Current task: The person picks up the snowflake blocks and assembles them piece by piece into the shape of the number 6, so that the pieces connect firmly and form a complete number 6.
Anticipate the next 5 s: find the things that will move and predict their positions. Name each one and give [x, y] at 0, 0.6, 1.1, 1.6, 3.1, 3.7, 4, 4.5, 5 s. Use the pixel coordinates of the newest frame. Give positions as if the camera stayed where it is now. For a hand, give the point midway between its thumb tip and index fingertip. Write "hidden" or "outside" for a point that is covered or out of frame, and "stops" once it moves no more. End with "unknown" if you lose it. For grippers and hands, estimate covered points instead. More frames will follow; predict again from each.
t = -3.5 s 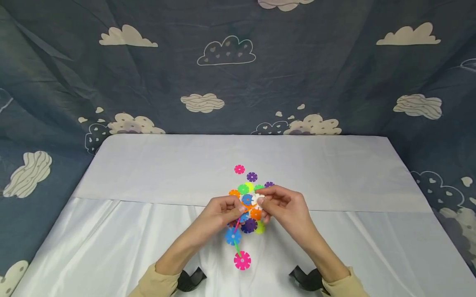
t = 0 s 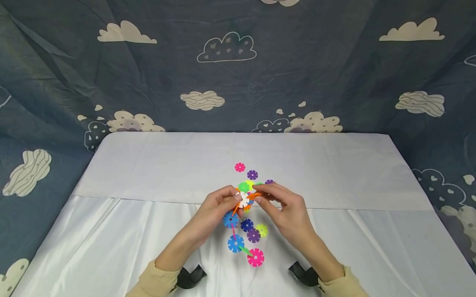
chain of linked multicolored snowflake blocks: [231, 221] [231, 224] [234, 226] [224, 215] [224, 215] [229, 219] [230, 223] [231, 227] [229, 231]
white snowflake block: [242, 200] [244, 203] [244, 204] [234, 195] [232, 194] [236, 197] [240, 201] [240, 205] [238, 210]
orange snowflake block: [254, 196] [251, 200] [250, 197] [240, 187] [240, 186] [244, 190] [249, 196] [250, 202] [246, 206]
neon yellow snowflake block: [262, 230] [262, 230] [262, 230] [262, 230] [263, 203] [264, 191] [265, 193] [259, 199] [255, 201]
left hand: [249, 200] [249, 204] [251, 203] [239, 193] [239, 191] [244, 195] [248, 199] [248, 203] [249, 198]
right hand: [261, 195] [260, 201] [260, 196] [266, 216] [270, 205] [271, 188] [270, 189] [264, 195] [260, 196]

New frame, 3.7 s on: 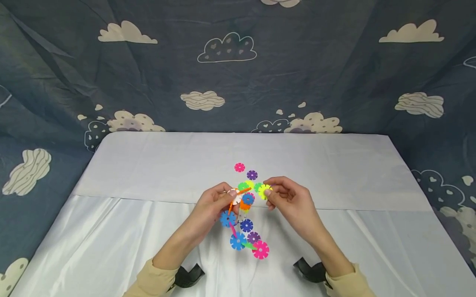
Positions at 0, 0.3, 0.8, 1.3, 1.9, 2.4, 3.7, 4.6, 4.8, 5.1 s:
chain of linked multicolored snowflake blocks: [228, 219] [230, 223] [231, 227] [229, 231] [219, 231] [216, 214] [219, 214] [225, 239] [226, 242] [226, 246]
white snowflake block: [236, 197] [239, 202] [240, 205] [238, 211] [224, 210] [206, 195] [208, 196] [225, 216] [226, 218] [229, 223]
orange snowflake block: [244, 191] [248, 196] [249, 202] [246, 206] [225, 195] [208, 184] [209, 185] [230, 205] [232, 208] [233, 212]
neon yellow snowflake block: [264, 191] [264, 193] [259, 199] [254, 202] [237, 194] [213, 174] [212, 175] [238, 197] [240, 199] [241, 203]
purple snowflake block: [254, 238] [254, 238] [254, 238] [254, 238] [254, 238] [253, 238] [268, 208] [252, 197] [250, 197] [249, 202]
left hand: [244, 196] [248, 200] [248, 203] [249, 198] [243, 196] [220, 177] [220, 178] [242, 198] [244, 200] [245, 203]
right hand: [270, 189] [269, 189] [264, 195] [260, 197] [259, 201] [257, 235] [273, 212] [263, 198] [260, 202] [259, 205]

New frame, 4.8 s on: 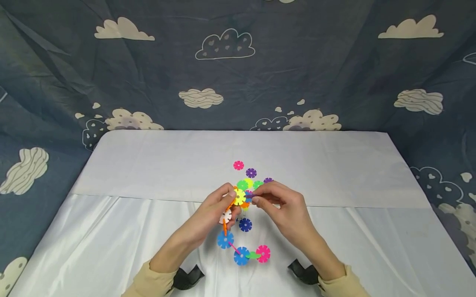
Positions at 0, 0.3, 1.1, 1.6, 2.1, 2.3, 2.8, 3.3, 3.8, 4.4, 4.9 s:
chain of linked multicolored snowflake blocks: [225, 240] [225, 244] [216, 232] [217, 227] [222, 230] [224, 233] [228, 241] [226, 243] [235, 252] [223, 239] [224, 242]
white snowflake block: [225, 216] [227, 220] [212, 209] [209, 208] [212, 210] [215, 213] [222, 220] [225, 225] [225, 236] [209, 223] [211, 225]
orange snowflake block: [231, 205] [232, 210] [218, 199] [216, 199] [214, 199] [217, 202] [226, 210] [228, 217] [227, 226] [208, 212] [210, 214]
neon yellow snowflake block: [239, 196] [240, 200] [225, 190] [213, 183] [219, 189] [223, 192] [231, 199] [234, 203] [233, 217] [210, 201] [211, 202]
purple snowflake block: [249, 195] [247, 200] [235, 187] [225, 178] [227, 181] [231, 184] [242, 194] [245, 201] [232, 197] [217, 192] [218, 194]
dark blue snowflake block: [245, 224] [245, 224] [245, 224] [245, 224] [251, 217] [257, 200] [257, 194] [253, 199] [249, 202] [224, 182] [224, 184]
left hand: [243, 198] [244, 200] [230, 186] [233, 179] [234, 181] [238, 184] [249, 192] [252, 198] [254, 203] [228, 186] [228, 186]
right hand: [259, 199] [258, 203] [255, 222] [255, 224] [260, 215] [264, 201] [264, 192] [260, 197] [255, 198] [261, 199] [254, 196]

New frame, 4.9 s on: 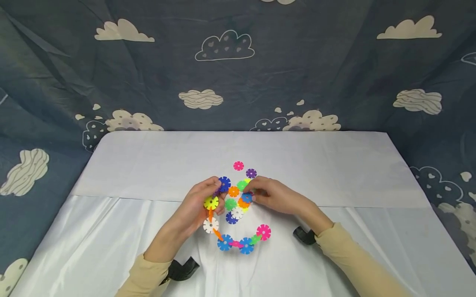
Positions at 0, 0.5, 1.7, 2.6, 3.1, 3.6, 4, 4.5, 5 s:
chain of linked multicolored snowflake blocks: [225, 243] [233, 242] [235, 257] [241, 256] [240, 255] [236, 255] [238, 249] [232, 241] [232, 241]
white snowflake block: [211, 225] [217, 227] [222, 240] [225, 241] [225, 241] [222, 243] [222, 239] [218, 232] [217, 230]
orange snowflake block: [210, 214] [215, 216] [222, 229] [225, 230] [225, 230] [222, 233] [221, 230] [217, 223] [217, 222]
neon yellow snowflake block: [211, 202] [214, 203] [222, 216] [224, 218] [223, 218] [221, 221] [218, 217] [214, 213] [214, 212]
purple snowflake block: [218, 194] [219, 195] [231, 206] hidden hidden hidden hidden hidden hidden
dark blue snowflake block: [224, 184] [224, 184] [238, 197] [237, 199] [237, 198] [230, 198] [224, 193] [221, 192] [221, 191]
light blue snowflake block: [247, 198] [251, 200] [253, 192] [248, 197] [247, 196] [243, 196] [236, 192] [233, 190] [232, 190]
left hand: [228, 187] [230, 187] [243, 197] [242, 199] [242, 199] [251, 196] [245, 192] [240, 189] [239, 188]
right hand: [254, 196] [255, 199] [262, 191] [256, 199] [255, 199] [258, 194] [272, 187] [264, 187] [266, 188]

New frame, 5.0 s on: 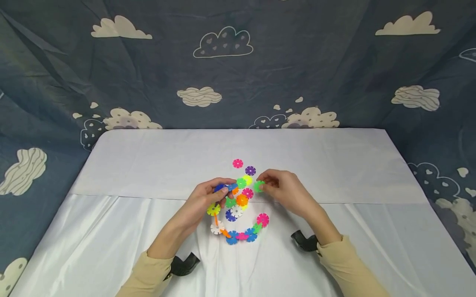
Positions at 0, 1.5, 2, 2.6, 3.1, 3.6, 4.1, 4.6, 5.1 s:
chain of linked multicolored snowflake blocks: [232, 238] [236, 239] [238, 242] [237, 242] [239, 243] [244, 242] [249, 244] [250, 244] [252, 239]
white snowflake block: [217, 228] [220, 232] [220, 237] [219, 238] [221, 238] [226, 242] [230, 243] [231, 246] [234, 244]
orange snowflake block: [216, 219] [219, 224] [216, 230] [214, 231] [217, 231] [221, 235] [225, 236] stops
neon yellow snowflake block: [214, 210] [217, 215] [213, 220] [211, 220] [212, 221] [215, 225] [218, 226] stops
dark blue snowflake block: [220, 189] [225, 194] [223, 199] [219, 206] [220, 205] [220, 205] [221, 206] [223, 209] [221, 211]
light blue snowflake block: [232, 187] [238, 197] hidden hidden hidden hidden hidden hidden hidden
green snowflake block: [258, 186] [246, 193] [237, 195] [233, 193] [234, 191] [234, 187] [234, 187] [236, 193] [233, 192]
orange snowflake block: [242, 200] [242, 200] [242, 200] [242, 201] [251, 192] [251, 186] [247, 186] [244, 190] [241, 191]
left hand: [239, 186] [240, 195] [241, 196] [239, 194] [239, 191] [237, 188] [237, 187] [239, 191] [241, 189]
right hand: [266, 185] [252, 194] [253, 190] [248, 200] [258, 190] [256, 186] [252, 189] [254, 193] [250, 193]

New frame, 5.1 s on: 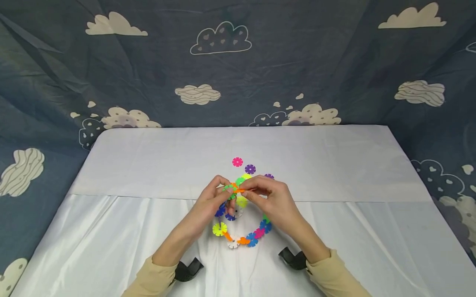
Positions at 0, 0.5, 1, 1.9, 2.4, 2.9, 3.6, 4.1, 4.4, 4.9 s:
white snowflake block: [234, 244] [231, 243] [231, 243] [232, 244] [232, 243] [233, 243] [241, 249] stops
orange snowflake block: [227, 237] [224, 235] [224, 235] [226, 236] [226, 234] [227, 235] [232, 245] stops
neon yellow snowflake block: [219, 229] [217, 227] [217, 228] [218, 229] [220, 226] [220, 227] [222, 241] stops
purple snowflake block: [218, 219] [216, 219] [216, 220] [218, 219] [219, 219] [219, 220] [218, 232] stops
dark blue snowflake block: [220, 210] [218, 210] [217, 210] [218, 208] [220, 210] [220, 212] [215, 223] stops
green snowflake block: [231, 192] [225, 191] [226, 191] [229, 192] [230, 194] [228, 194] [221, 199] [223, 207] stops
orange snowflake block: [239, 191] [238, 192] [238, 193] [238, 191] [242, 194] [240, 194] [234, 198] [229, 202] stops
pink snowflake block: [248, 194] [248, 194] [249, 193] [256, 185] [256, 192] [251, 192] [243, 199] [236, 193] stops
left hand: [240, 189] [243, 190] [241, 190] [241, 189] [242, 192] [241, 193] [246, 199] [242, 195] stops
right hand: [249, 192] [260, 184] [256, 194] [263, 185] [263, 192] [258, 193] [255, 190] [250, 195] [248, 201] [250, 204]

